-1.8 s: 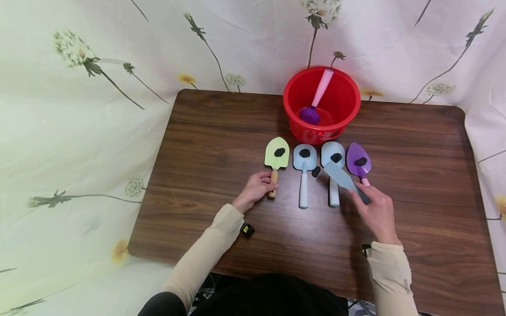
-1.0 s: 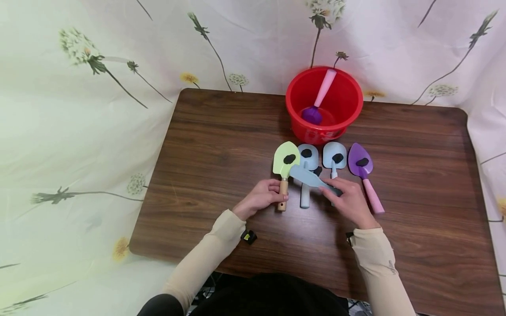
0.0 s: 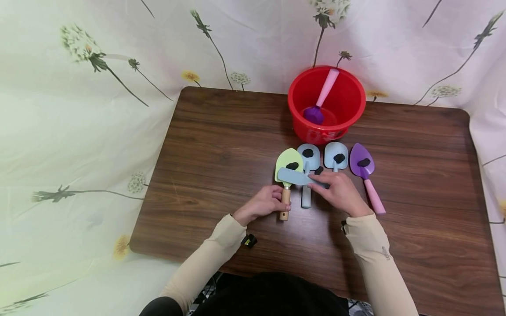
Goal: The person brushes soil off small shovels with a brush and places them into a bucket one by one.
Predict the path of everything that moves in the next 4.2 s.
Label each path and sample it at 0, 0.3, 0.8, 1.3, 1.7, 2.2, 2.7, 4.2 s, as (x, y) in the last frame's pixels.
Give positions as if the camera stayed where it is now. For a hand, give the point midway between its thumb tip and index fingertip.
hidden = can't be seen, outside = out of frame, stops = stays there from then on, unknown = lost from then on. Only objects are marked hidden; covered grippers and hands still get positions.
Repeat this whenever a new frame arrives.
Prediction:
blue-grey brush: (301, 179) (301, 177) (303, 164) (293, 181) (298, 172) (300, 172) (302, 179) (305, 167)
black lump of soil: (293, 166) (290, 164) (290, 150) (267, 137) stops
right hand: (298, 181) (296, 178) (298, 167) (290, 183) (295, 175) (297, 177) (298, 182) (301, 174)

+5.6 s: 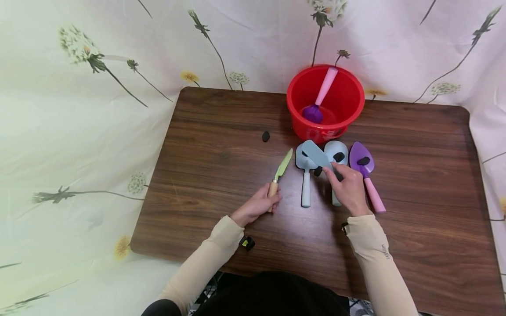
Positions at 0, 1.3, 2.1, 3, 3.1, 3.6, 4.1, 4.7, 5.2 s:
blue-grey brush: (322, 159) (314, 161) (297, 175) (297, 181) (299, 179) (316, 158) (297, 179) (317, 156) (306, 181)
green shovel with wooden handle: (279, 173) (286, 182) (287, 182) (287, 174) (286, 176) (289, 183) (291, 178) (291, 183) (290, 177)
left hand: (270, 194) (276, 200) stops
right hand: (315, 167) (309, 166) (292, 179) (293, 184) (294, 182) (310, 165) (293, 183) (310, 166) (302, 185)

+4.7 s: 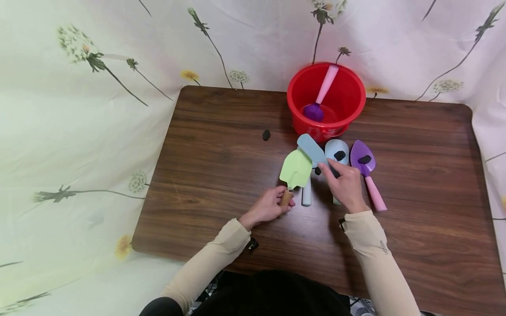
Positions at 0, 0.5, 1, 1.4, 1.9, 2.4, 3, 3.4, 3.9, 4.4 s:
blue-grey brush: (317, 154) (307, 180) (324, 164) (335, 162) (335, 165) (334, 165) (332, 164) (331, 164) (333, 164) (336, 164)
green shovel with wooden handle: (292, 182) (290, 176) (291, 185) (291, 184) (299, 157) (304, 135) (320, 121) (320, 118) (311, 116) (325, 108)
left hand: (282, 202) (281, 200) (274, 203) (271, 198) (278, 175) (281, 147) (292, 131) (292, 119) (293, 107) (287, 101)
right hand: (311, 165) (303, 183) (319, 171) (330, 169) (331, 172) (330, 172) (329, 171) (326, 172) (328, 172) (332, 172)

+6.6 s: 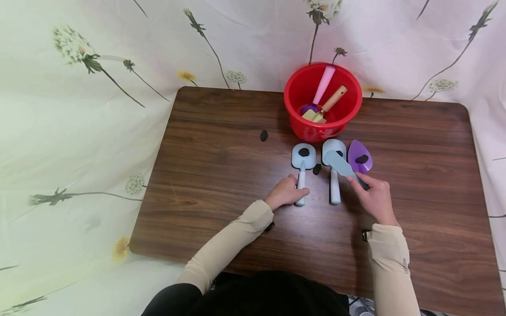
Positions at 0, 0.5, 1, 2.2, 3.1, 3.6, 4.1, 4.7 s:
blue-grey brush: (345, 169) (342, 170) (335, 171) (309, 178) (308, 176) (307, 171) (309, 165) (310, 173)
light blue shovel: (302, 172) (297, 175) (296, 180) (296, 183) (296, 187) (294, 189) (293, 191) (291, 187)
black lump of soil: (304, 152) (297, 155) (297, 159) (300, 160) (300, 163) (300, 159) (317, 153) (317, 153)
left hand: (292, 189) (289, 195) (288, 200) (288, 206) (286, 210) stops
right hand: (340, 176) (338, 178) (330, 179) (305, 183) (304, 179) (302, 174) (304, 168) (307, 178)

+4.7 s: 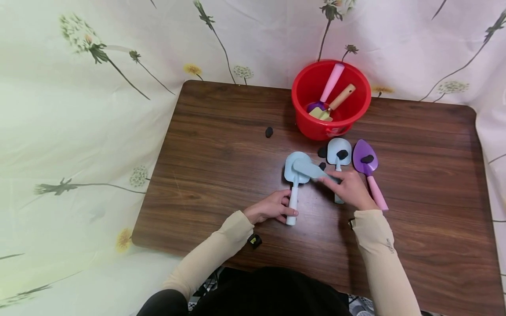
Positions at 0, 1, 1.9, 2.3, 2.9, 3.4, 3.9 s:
blue-grey brush: (315, 172) (320, 157) (316, 166) (319, 161) (309, 178) (316, 167) (316, 164)
right hand: (312, 177) (315, 166) (311, 171) (313, 169) (303, 182) (311, 172) (312, 171)

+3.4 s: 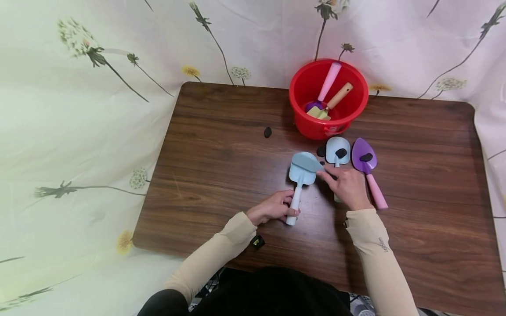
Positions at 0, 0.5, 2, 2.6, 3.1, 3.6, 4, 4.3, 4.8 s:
blue-grey brush: (315, 166) (315, 164) (312, 173) (319, 162) (331, 157) (335, 157) (333, 158) (331, 158) (315, 169)
light blue shovel: (299, 187) (297, 183) (297, 185) (298, 187) (295, 186) (290, 178) (283, 175) (286, 173) (291, 173)
left hand: (289, 208) (290, 205) (287, 206) (286, 206) (283, 207) (280, 194) (281, 193) stops
right hand: (310, 171) (311, 170) (309, 179) (315, 168) (326, 165) (329, 166) (329, 167) (326, 168) (311, 176)

